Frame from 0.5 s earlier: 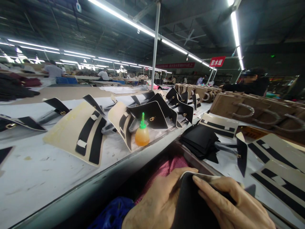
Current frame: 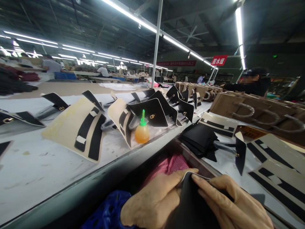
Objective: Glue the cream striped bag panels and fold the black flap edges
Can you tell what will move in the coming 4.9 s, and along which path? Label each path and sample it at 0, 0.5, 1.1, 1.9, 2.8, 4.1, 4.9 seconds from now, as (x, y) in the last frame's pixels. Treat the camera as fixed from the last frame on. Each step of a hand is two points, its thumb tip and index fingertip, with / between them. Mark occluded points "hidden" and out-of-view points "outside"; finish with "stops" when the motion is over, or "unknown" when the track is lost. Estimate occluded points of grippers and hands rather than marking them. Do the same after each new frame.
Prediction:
black and cream bag panel with gold clasps: (192, 207) (190, 208) (194, 204) (200, 209) (205, 209) (210, 207) (200, 171)
left hand: (187, 188)/(200, 167) (190, 185)/(191, 178) (176, 177)/(185, 175) (180, 184)/(188, 177) (177, 183)/(188, 177) (189, 183)/(192, 199) (187, 157)/(194, 156)

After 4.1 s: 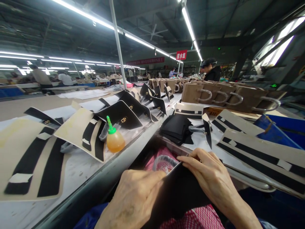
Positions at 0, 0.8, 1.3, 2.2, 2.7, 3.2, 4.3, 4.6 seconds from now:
black and cream bag panel with gold clasps: (180, 193) (171, 161) (173, 158) (183, 173) (191, 179) (195, 184) (154, 174) (159, 177)
left hand: (160, 179)/(165, 193) (160, 152)/(166, 148) (153, 151)/(158, 139) (159, 162)/(169, 161) (179, 162)/(189, 154) (180, 161)/(185, 166) (129, 131)/(158, 128) (154, 151)/(156, 141)
right hand: (187, 160)/(178, 158) (169, 141)/(168, 147) (199, 146)/(200, 145) (208, 149)/(211, 153) (207, 152)/(209, 155) (208, 156)/(211, 166) (174, 157)/(179, 163) (179, 161)/(181, 165)

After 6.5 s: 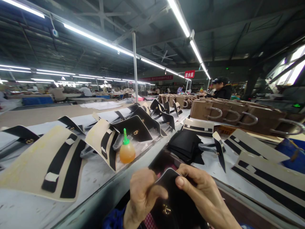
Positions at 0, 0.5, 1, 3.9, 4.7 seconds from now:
black and cream bag panel with gold clasps: (174, 204) (174, 204) (173, 206) (252, 176) hidden
left hand: (168, 190)/(155, 190) (164, 171)/(168, 183) (169, 176)/(163, 191) unknown
right hand: (175, 174)/(179, 190) (172, 175)/(172, 171) (171, 173)/(171, 181) outside (197, 154)/(198, 150)

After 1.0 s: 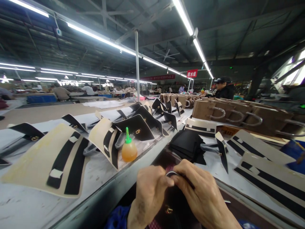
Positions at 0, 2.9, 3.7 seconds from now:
black and cream bag panel with gold clasps: (175, 205) (256, 177) hidden
right hand: (174, 171)/(174, 179) outside (199, 154)/(200, 149)

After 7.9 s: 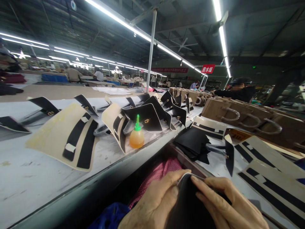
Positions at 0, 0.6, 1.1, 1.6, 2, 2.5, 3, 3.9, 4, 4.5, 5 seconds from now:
black and cream bag panel with stripes: (188, 205) (187, 209) (187, 211) (187, 204) (188, 207) (182, 201) (185, 203) (189, 203) (184, 195) (188, 175) (201, 180)
left hand: (179, 182)/(184, 171) (186, 188)/(185, 182) (177, 186)/(183, 182) (163, 180)/(170, 174) (169, 188)/(176, 180) (158, 175)/(168, 170) (165, 172)/(173, 175) (173, 178)/(180, 187) (167, 171)/(174, 177) (179, 158)/(184, 160) (175, 162)/(181, 164)

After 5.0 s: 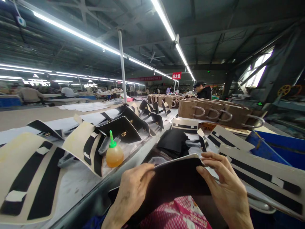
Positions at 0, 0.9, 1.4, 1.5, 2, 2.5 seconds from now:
black and cream bag panel with stripes: (174, 180) (178, 197) (177, 185) (179, 185) (187, 187) (187, 187)
left hand: (151, 170)/(157, 169) (155, 185)/(166, 181) (155, 173)/(163, 168) (161, 173)/(168, 163) (184, 174)/(190, 163) (186, 170)/(193, 179)
right hand: (199, 165)/(200, 167) (205, 173)/(207, 176) (199, 165)/(203, 167) (198, 166)/(202, 169) (194, 173)/(198, 180) (189, 175)/(191, 183)

